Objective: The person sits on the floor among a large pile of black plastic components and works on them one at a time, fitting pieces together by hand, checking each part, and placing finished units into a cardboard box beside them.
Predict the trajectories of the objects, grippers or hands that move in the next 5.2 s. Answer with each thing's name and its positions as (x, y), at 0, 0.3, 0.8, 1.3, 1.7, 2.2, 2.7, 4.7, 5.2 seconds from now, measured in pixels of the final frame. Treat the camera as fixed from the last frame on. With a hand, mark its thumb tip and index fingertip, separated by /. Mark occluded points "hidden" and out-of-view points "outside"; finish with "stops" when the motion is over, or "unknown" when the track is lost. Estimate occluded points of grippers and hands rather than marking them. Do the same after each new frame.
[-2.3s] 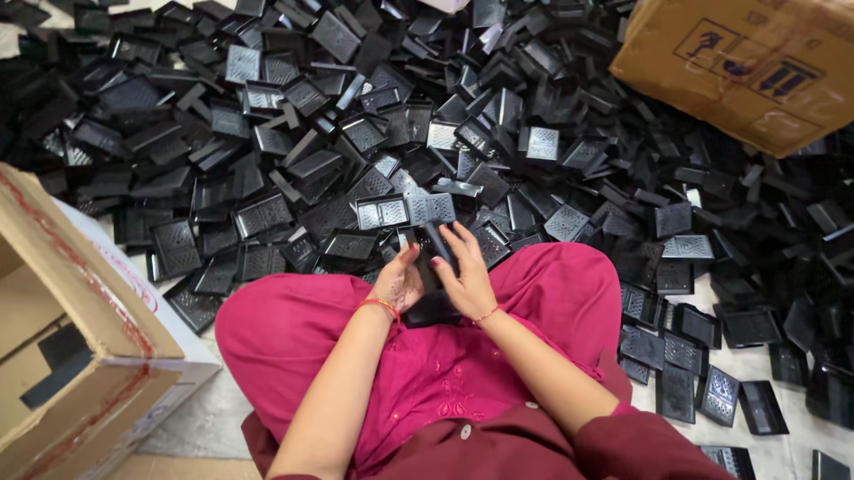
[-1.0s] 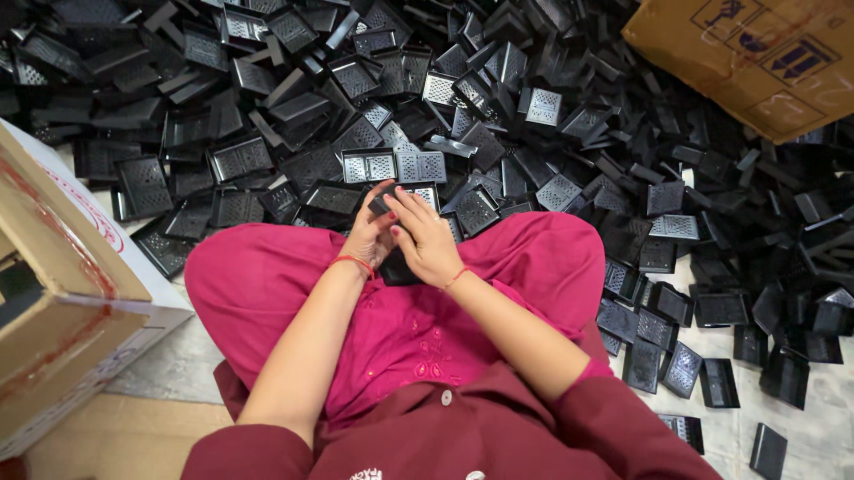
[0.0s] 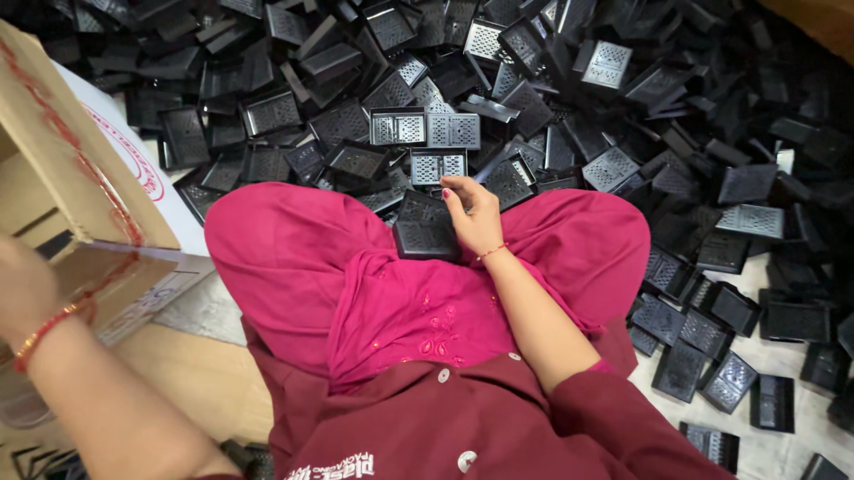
black plastic case: (126, 202) (21, 216) (78, 216) (77, 215) hidden hidden hidden hidden hidden
black plastic case half: hidden hidden hidden hidden (389, 176) (377, 190) (451, 228) (355, 203) (40, 196)
black perforated plastic case half: hidden hidden hidden (482, 108) (406, 181) (426, 220) (470, 234) (364, 202) (46, 195)
left hand: (42, 210)/(18, 225) (52, 223)/(27, 234) (95, 243)/(85, 231) (114, 231)/(86, 217) (416, 187)/(398, 160) (370, 202)/(380, 148) (458, 257)/(453, 178) (286, 209)/(295, 198) (65, 219)/(37, 215)
right hand: (447, 192)/(444, 181) (460, 184)/(458, 175) (456, 110)/(454, 63) (470, 117)/(481, 108) (413, 222)/(415, 211) (475, 237)/(478, 218) (464, 260)/(480, 207) (436, 262)/(437, 220) (431, 266)/(423, 239)

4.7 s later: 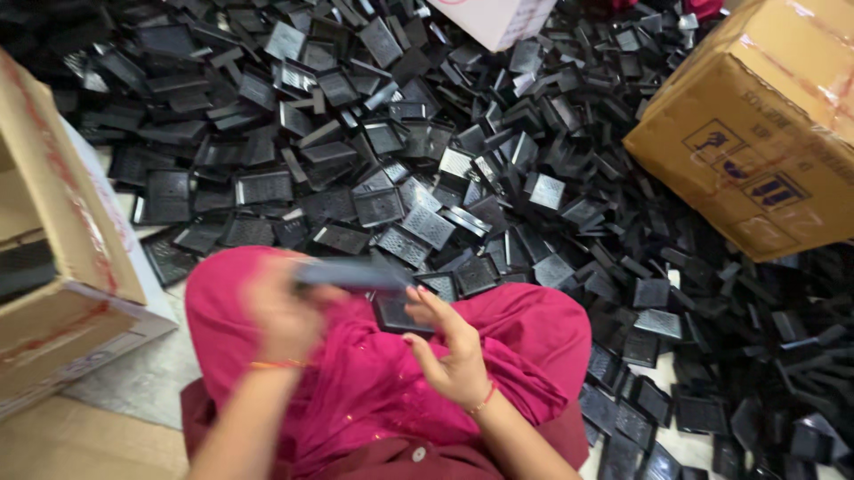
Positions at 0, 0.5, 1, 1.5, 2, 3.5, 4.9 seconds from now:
black plastic case half: (347, 275) (6, 231) hidden hidden hidden hidden hidden
black perforated plastic case half: (355, 275) (14, 231) hidden hidden hidden hidden hidden
black plastic case half: hidden hidden hidden hidden hidden (417, 228) (381, 242)
left hand: (281, 273)/(288, 265) (25, 258)/outside (5, 237)/(8, 244) (1, 210)/(3, 187) (366, 201)/(366, 190) (407, 240)/(400, 216) (367, 212)/(393, 214)
right hand: (417, 337)/(423, 296) (414, 340)/(410, 312) (417, 344)/(411, 322) (417, 346)/(411, 324) (404, 353)/(399, 331) (411, 254)/(421, 246) (519, 239)/(526, 233)

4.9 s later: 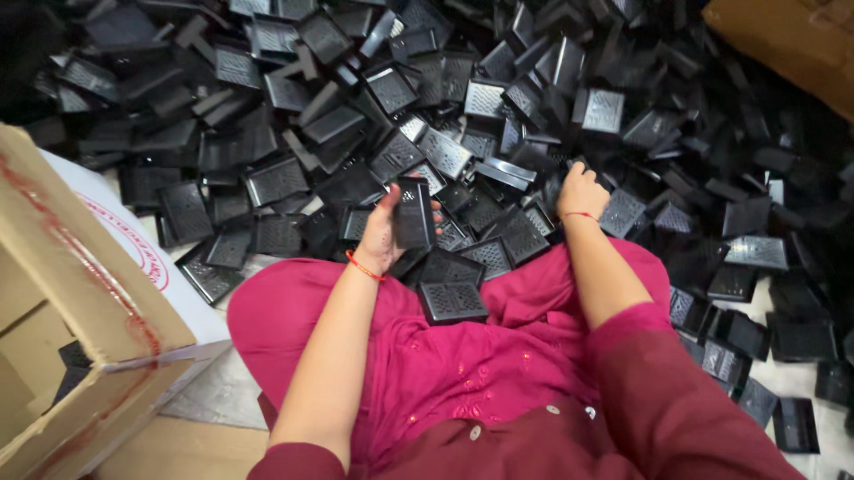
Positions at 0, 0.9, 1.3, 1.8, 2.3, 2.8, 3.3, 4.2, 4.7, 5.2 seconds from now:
black plastic case half: (414, 215) (441, 217) (441, 217) (428, 222) (446, 240) (59, 258) (37, 339) hidden hidden hidden
black perforated plastic case half: (587, 173) (451, 216) (449, 216) (435, 220) (449, 236) (66, 251) hidden hidden hidden hidden
black plastic case half: hidden hidden hidden hidden hidden hidden hidden (467, 193) (402, 221) (426, 221)
left hand: (391, 186)/(420, 180) (452, 228)/(459, 190) (447, 231)/(450, 186) (419, 216)/(429, 183) (436, 221)/(423, 219) (128, 309)/(107, 288) (38, 343)/(44, 337) (398, 224)/(366, 181) (364, 192)/(412, 187) (405, 193)/(426, 185)
right hand: (569, 172)/(578, 164) (452, 239)/(454, 198) (455, 238)/(448, 201) (439, 260)/(440, 220) (456, 260)/(461, 232) (440, 280)/(434, 258) (468, 234)/(464, 218) (467, 202)/(477, 194) (537, 160)/(540, 133) (524, 149)/(523, 137)

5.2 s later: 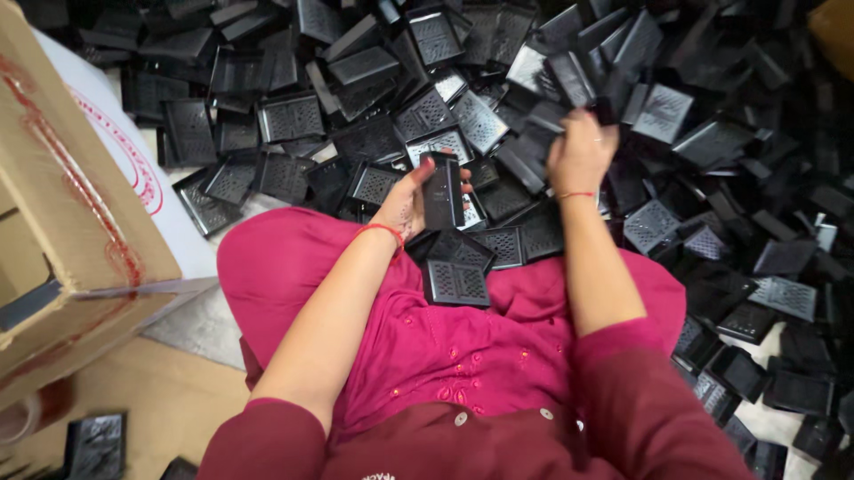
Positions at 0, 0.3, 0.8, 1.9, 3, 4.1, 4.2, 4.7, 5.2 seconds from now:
black plastic case half: (443, 192) (453, 188) (457, 228) (461, 197) (450, 193) (460, 212) (459, 215) (471, 242) (25, 219)
black perforated plastic case half: (576, 87) (476, 177) (485, 201) (471, 198) (458, 191) (465, 207) (464, 210) (473, 237) (28, 215)
left hand: (426, 159)/(451, 153) (448, 175)/(455, 151) (464, 214)/(481, 180) (461, 213)/(471, 166) (439, 177)/(447, 145) (448, 196)/(435, 182) (449, 200)/(435, 184) (468, 244)/(454, 214) (34, 236)/outside
right hand: (565, 134)/(567, 121) (488, 197)/(492, 182) (474, 220)/(484, 201) (474, 226)/(477, 188) (450, 237)/(465, 188) (470, 240)/(473, 215) (471, 240)/(471, 216) (508, 232)/(496, 224) (443, 259)/(447, 244)

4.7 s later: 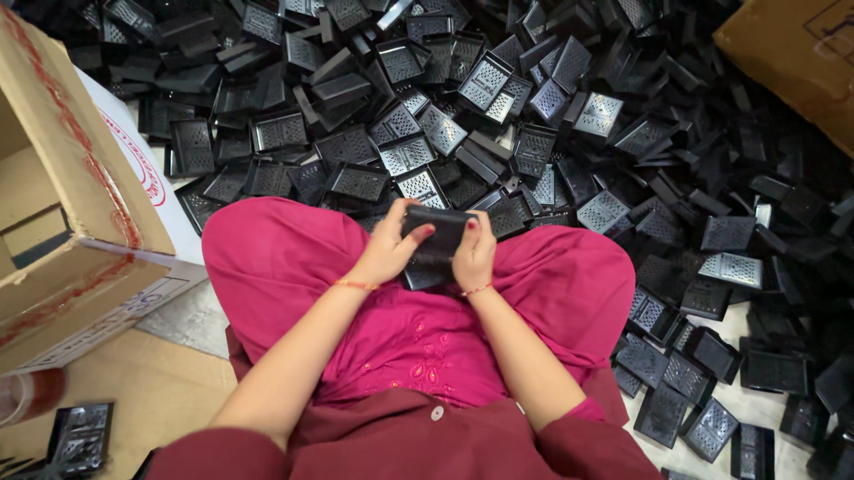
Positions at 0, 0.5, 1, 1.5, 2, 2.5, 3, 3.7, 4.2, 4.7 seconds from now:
black plastic case half: (438, 229) (47, 203) hidden hidden hidden hidden hidden hidden hidden hidden
black perforated plastic case half: (439, 224) (49, 201) hidden hidden hidden hidden hidden hidden hidden hidden
black plastic case half: (427, 275) (412, 253) (408, 242) (443, 208) (398, 159) (396, 157) (410, 149) (438, 189) (440, 186) (433, 188)
black perforated plastic case half: hidden hidden hidden hidden hidden (420, 112) (490, 132) (453, 190) (452, 190) (441, 191)
left hand: (432, 226)/(420, 203) (52, 219)/(20, 194) (294, 165)/(289, 146) (418, 171)/(453, 164) (384, 144)/(409, 152) (382, 147)/(410, 149) (396, 136)/(420, 133) (447, 210)/(453, 169) (445, 214)/(449, 173) (429, 191)/(430, 169)
right hand: (471, 219)/(462, 216) (414, 249)/(418, 235) (420, 264)/(418, 233) (460, 224)/(453, 222) (448, 131)/(449, 124) (405, 131)/(409, 88) (485, 150)/(491, 123) (458, 216)/(457, 184) (455, 216)/(455, 184) (439, 220)/(450, 185)

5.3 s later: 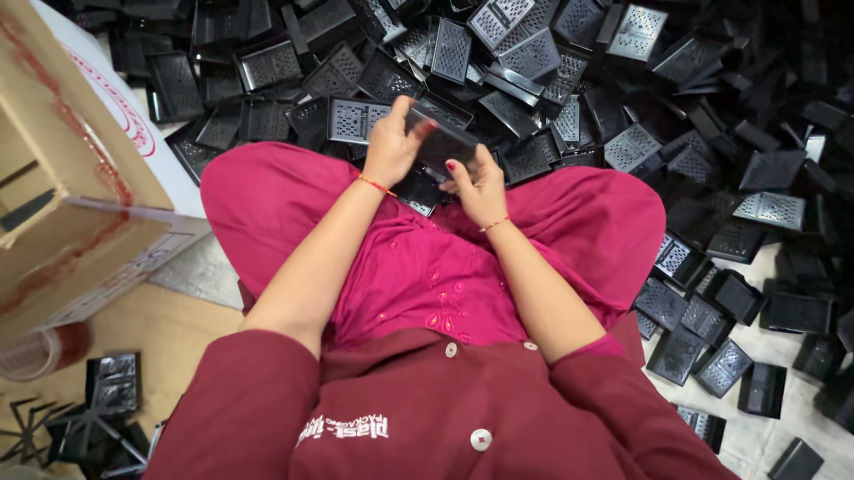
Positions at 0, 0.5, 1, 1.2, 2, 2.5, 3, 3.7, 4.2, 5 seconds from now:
black plastic case half: (440, 137) outside hidden hidden hidden hidden hidden hidden hidden hidden
black perforated plastic case half: (444, 132) outside hidden hidden hidden hidden hidden hidden hidden hidden
black plastic case half: hidden hidden hidden hidden (390, 96) (395, 108) (400, 112) (399, 124) (419, 82) (392, 55)
black perforated plastic case half: hidden hidden hidden hidden hidden (523, 80) (470, 139) hidden hidden hidden
left hand: (437, 119)/(417, 112) outside (331, 79)/(326, 65) (428, 108)/(426, 99) (373, 93)/(417, 88) (371, 82)/(395, 83) (365, 79)/(384, 81) (358, 79)/(381, 79) (394, 31)/(423, 45) (358, 27)/(380, 15)
right hand: (452, 163)/(456, 148) (453, 156)/(461, 139) (459, 163)/(466, 141) (453, 195)/(461, 175) (468, 151)/(472, 129) (508, 106)/(514, 89) (485, 132)/(480, 123) (431, 86)/(437, 57) (525, 64)/(544, 66) (481, 60)/(478, 51)

